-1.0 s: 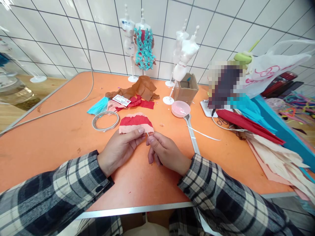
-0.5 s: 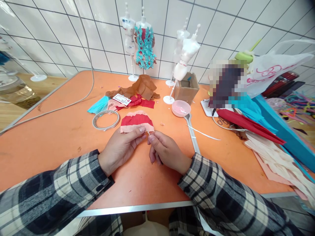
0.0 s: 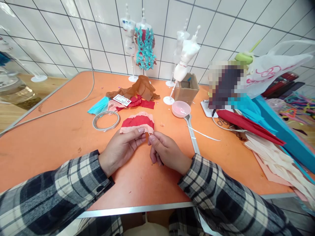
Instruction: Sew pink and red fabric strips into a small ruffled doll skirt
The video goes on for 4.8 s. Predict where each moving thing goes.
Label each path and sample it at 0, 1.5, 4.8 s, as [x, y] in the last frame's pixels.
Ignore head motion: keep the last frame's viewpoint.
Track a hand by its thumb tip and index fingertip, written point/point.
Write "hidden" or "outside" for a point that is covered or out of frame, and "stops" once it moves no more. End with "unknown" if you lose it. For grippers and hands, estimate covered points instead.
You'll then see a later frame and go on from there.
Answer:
pink and red striped fabric skirt: [137, 122] [121, 115] [134, 120]
black thread snips: [160, 159] [163, 152] [159, 158]
thin metal needle: [149, 134] [156, 126] [148, 136]
left hand: [146, 129]/[148, 132] [133, 118]/[132, 117] [147, 131]/[142, 131]
right hand: [148, 137]/[150, 146] [155, 130]/[152, 140] [147, 138]/[150, 150]

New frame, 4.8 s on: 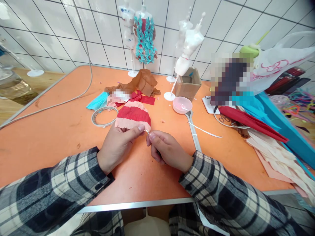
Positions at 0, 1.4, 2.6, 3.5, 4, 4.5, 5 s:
left hand: [147, 127]/[142, 126] [147, 126]/[143, 126] [148, 127]/[147, 130] [147, 126]/[143, 125] [148, 126]/[143, 125] [148, 126]/[144, 125] [148, 127]/[145, 127]

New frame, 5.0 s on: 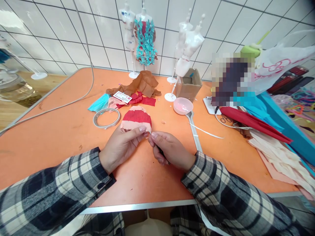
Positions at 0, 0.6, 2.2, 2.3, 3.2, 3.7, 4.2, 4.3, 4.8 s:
pink and red striped fabric skirt: [136, 119] [136, 119] [138, 120] [146, 119] [146, 135] [141, 145] [140, 144] [140, 146] [137, 150]
black thread snips: [160, 151] [161, 154] [167, 133] [169, 132] [168, 126] [163, 133] hidden hidden hidden
thin metal needle: [150, 133] [148, 134] hidden hidden hidden hidden hidden [155, 133] [157, 147]
left hand: [149, 128]/[146, 128] [148, 126]/[144, 128] [150, 132]/[152, 131] [151, 135]/[151, 125] [152, 139]/[149, 136] [150, 144]/[143, 142] [150, 138]/[143, 142] [151, 140]/[146, 143] [152, 148]/[149, 144]
right hand: [149, 133]/[153, 146] [147, 135]/[152, 148] [156, 130]/[159, 131] [158, 131]/[161, 130] [153, 136]/[158, 131] [147, 140]/[150, 135] [163, 124]/[159, 134] [158, 130]/[159, 139] [158, 138]/[168, 149]

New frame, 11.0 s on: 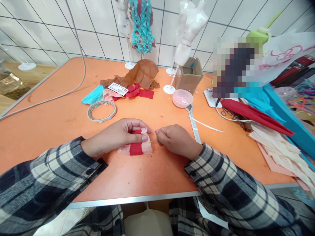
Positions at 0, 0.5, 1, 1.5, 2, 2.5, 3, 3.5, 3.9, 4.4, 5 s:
left hand: [151, 140]/[147, 136] [151, 140]/[147, 136] [151, 141]/[147, 137] [151, 141]/[147, 137] [149, 142]/[147, 137] [149, 140]/[149, 130] [150, 141]/[148, 133] stops

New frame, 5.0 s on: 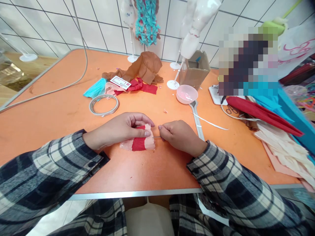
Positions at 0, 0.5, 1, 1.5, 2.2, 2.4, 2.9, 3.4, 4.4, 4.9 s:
pink and red striped fabric skirt: [138, 140] [138, 140] [139, 140] [138, 140] [138, 140] [138, 140] [141, 140] [144, 132] [144, 136] [143, 140]
black thread snips: hidden hidden hidden hidden hidden hidden [161, 120] [170, 119] [166, 115] [168, 122]
thin metal needle: [157, 136] [157, 137] [157, 136] [157, 137] [157, 137] [157, 137] hidden hidden [158, 118] hidden
left hand: [151, 137]/[151, 128] [151, 137]/[151, 129] [153, 137]/[152, 129] [152, 137]/[152, 129] [151, 138]/[152, 129] [152, 138]/[152, 129] [153, 136]/[154, 124] [156, 136]/[150, 136] [155, 129]/[148, 132] [158, 137]/[149, 135]
right hand: [160, 128]/[166, 141] [160, 128]/[168, 139] [161, 127]/[167, 140] [160, 129]/[168, 139] [161, 128]/[171, 137] [160, 129]/[171, 137] [157, 119]/[160, 135] [153, 123]/[159, 126] [163, 115]/[161, 126] [155, 129]/[158, 131]

